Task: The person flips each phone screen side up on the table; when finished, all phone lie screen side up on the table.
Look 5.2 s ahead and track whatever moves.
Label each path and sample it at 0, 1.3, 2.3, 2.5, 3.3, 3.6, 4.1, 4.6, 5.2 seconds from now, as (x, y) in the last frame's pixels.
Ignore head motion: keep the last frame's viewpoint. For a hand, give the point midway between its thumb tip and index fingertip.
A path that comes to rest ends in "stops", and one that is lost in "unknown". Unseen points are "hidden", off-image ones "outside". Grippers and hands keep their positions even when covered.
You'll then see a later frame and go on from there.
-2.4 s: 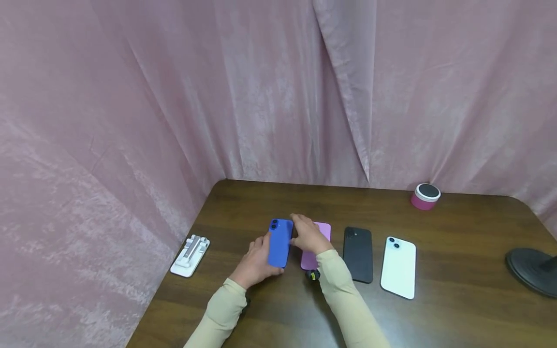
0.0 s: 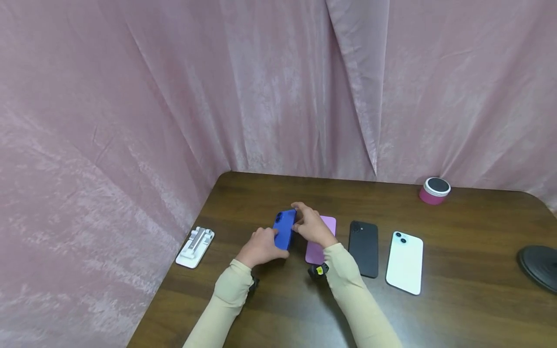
left hand: (282, 243) (281, 232) (277, 230) (275, 231) (269, 237) (271, 240) (272, 232) (272, 229) (273, 221)
right hand: (289, 215) (286, 214) (281, 225) (280, 227) (286, 230) (286, 230) (284, 230) (285, 229) (295, 220)

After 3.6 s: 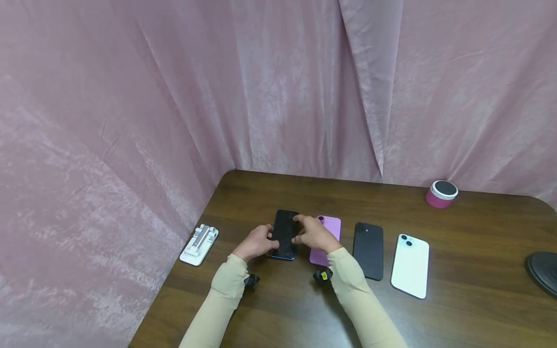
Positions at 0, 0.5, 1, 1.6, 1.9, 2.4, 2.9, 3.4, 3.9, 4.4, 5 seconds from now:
left hand: (275, 240) (276, 232) (276, 228) (277, 220) (290, 219) (312, 237) (321, 243) (323, 247) (324, 252) stops
right hand: (290, 230) (289, 230) (289, 229) (300, 220) (314, 216) (326, 218) (330, 220) (330, 221) (327, 221) (325, 223) (330, 221)

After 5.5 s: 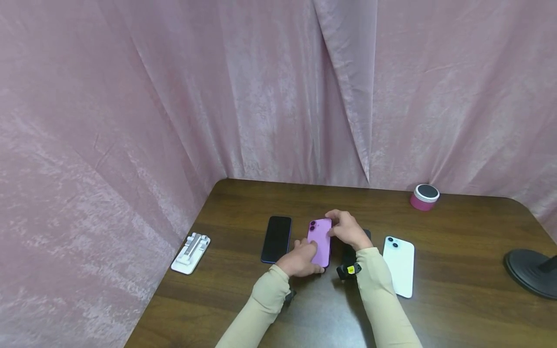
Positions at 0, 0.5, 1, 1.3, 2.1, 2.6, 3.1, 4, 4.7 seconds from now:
left hand: (317, 260) (320, 254) (322, 251) (322, 247) (319, 243) (315, 244) (311, 241) (310, 250) (313, 245)
right hand: (324, 225) (326, 223) (323, 222) (319, 221) (316, 221) (311, 225) (312, 228) stops

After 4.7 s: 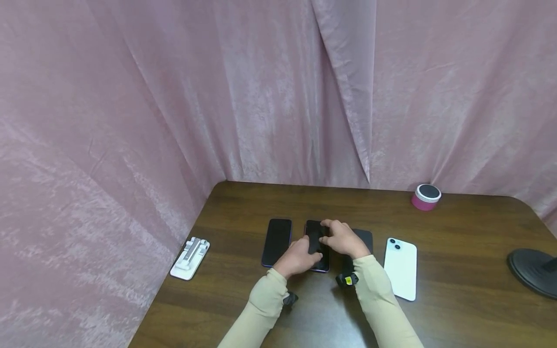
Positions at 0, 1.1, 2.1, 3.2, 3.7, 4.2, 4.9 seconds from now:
left hand: (314, 248) (314, 245) (340, 246) (357, 261) stops
right hand: (317, 231) (318, 229) (346, 229) (359, 231) (359, 231) (357, 231) (363, 233)

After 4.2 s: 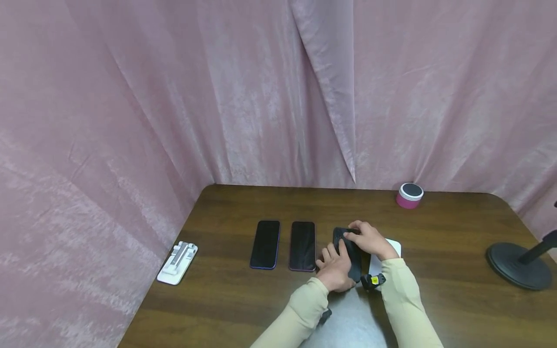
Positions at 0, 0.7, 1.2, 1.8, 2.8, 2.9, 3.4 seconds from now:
black smartphone: (349, 254) (348, 250) (349, 246) (346, 244) stops
left hand: (346, 259) (346, 258) (346, 257) (348, 254) (341, 245) (341, 245) (337, 246)

